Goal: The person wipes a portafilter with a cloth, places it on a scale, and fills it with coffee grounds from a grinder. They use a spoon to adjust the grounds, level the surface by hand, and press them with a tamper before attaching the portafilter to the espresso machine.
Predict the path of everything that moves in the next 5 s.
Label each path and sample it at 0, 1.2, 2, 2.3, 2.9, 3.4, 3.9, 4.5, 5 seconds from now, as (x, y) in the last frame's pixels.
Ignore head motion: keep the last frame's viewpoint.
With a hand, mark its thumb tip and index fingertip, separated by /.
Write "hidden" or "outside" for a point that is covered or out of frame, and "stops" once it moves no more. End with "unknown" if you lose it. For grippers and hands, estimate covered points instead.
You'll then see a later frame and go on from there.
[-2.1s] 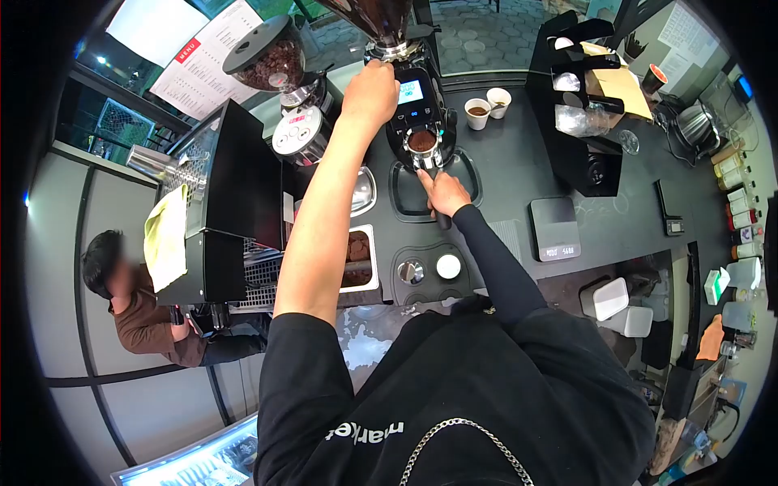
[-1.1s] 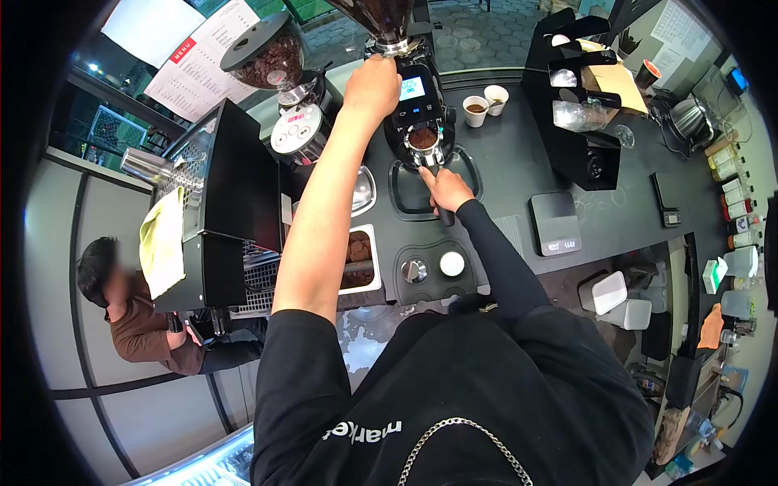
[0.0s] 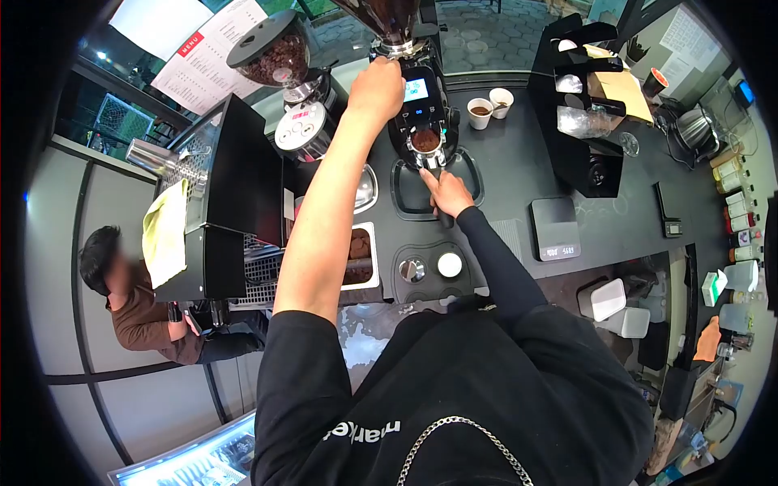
portafilter with black handle: (430, 158) (430, 161) (429, 161) (429, 168) (389, 198) (325, 267) (312, 295) (317, 302) (368, 286)
left hand: (399, 79)/(390, 73) (396, 82)/(392, 71) (419, 242)/(420, 230) (421, 236)/(418, 223) (388, 235)/(386, 224) (334, 291)/(351, 294) (319, 319)/(341, 316) (317, 328)/(340, 324) (359, 326)/(383, 305)
right hand: (423, 172)/(435, 199) (422, 174)/(435, 193) (422, 176)/(431, 188) (422, 183)/(420, 191) (389, 219)/(399, 231) (352, 280)/(351, 271) (305, 266)/(298, 250) (306, 235)/(280, 239) (396, 297)/(403, 283)

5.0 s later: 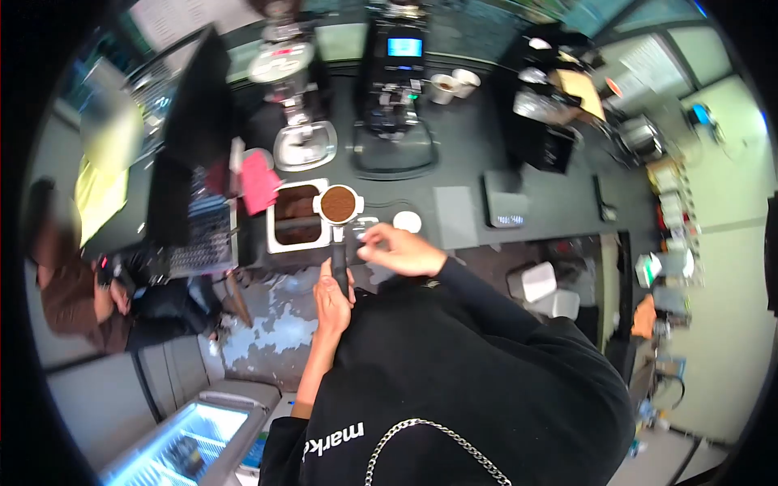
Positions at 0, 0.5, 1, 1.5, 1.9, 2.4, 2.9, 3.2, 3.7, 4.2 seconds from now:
portafilter with black handle: (338, 227) (499, 176) (509, 181) stops
left hand: (325, 275)/(344, 257) (509, 223)/(489, 201) (506, 236)/(506, 252) stops
right hand: (364, 245)/(367, 233) (495, 193)/(497, 190) (515, 193)/(508, 183) (514, 195)/(505, 184) (523, 197)/(512, 176) (522, 198)/(516, 188) (519, 199)/(513, 188) (523, 201)/(514, 186) (559, 212)/(550, 196) (543, 103)/(534, 84)

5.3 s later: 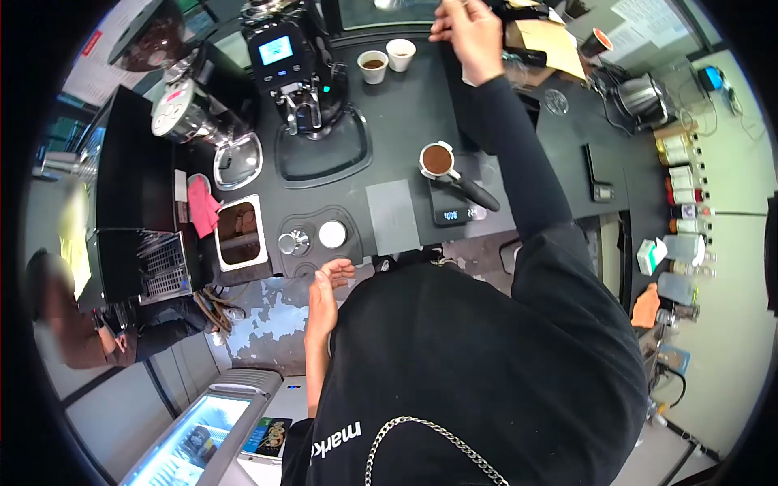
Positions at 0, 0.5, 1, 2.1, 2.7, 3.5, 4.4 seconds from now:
small metal spoon: (416, 6) (503, 163) (470, 179) (463, 172) (470, 160) (405, 46) (484, 99)
left hand: (315, 269)/(347, 264) (340, 245)/(371, 249) (351, 255)/(379, 257) (349, 256)/(378, 259) (352, 258)/(380, 261) (315, 267)/(349, 263) (314, 266)/(350, 262)
right hand: outside (518, 161)/(512, 159) (486, 178)/(484, 175) (489, 174)/(484, 172) (503, 165)/(493, 162) (437, 42)/(428, 45) (519, 85)/(508, 91)

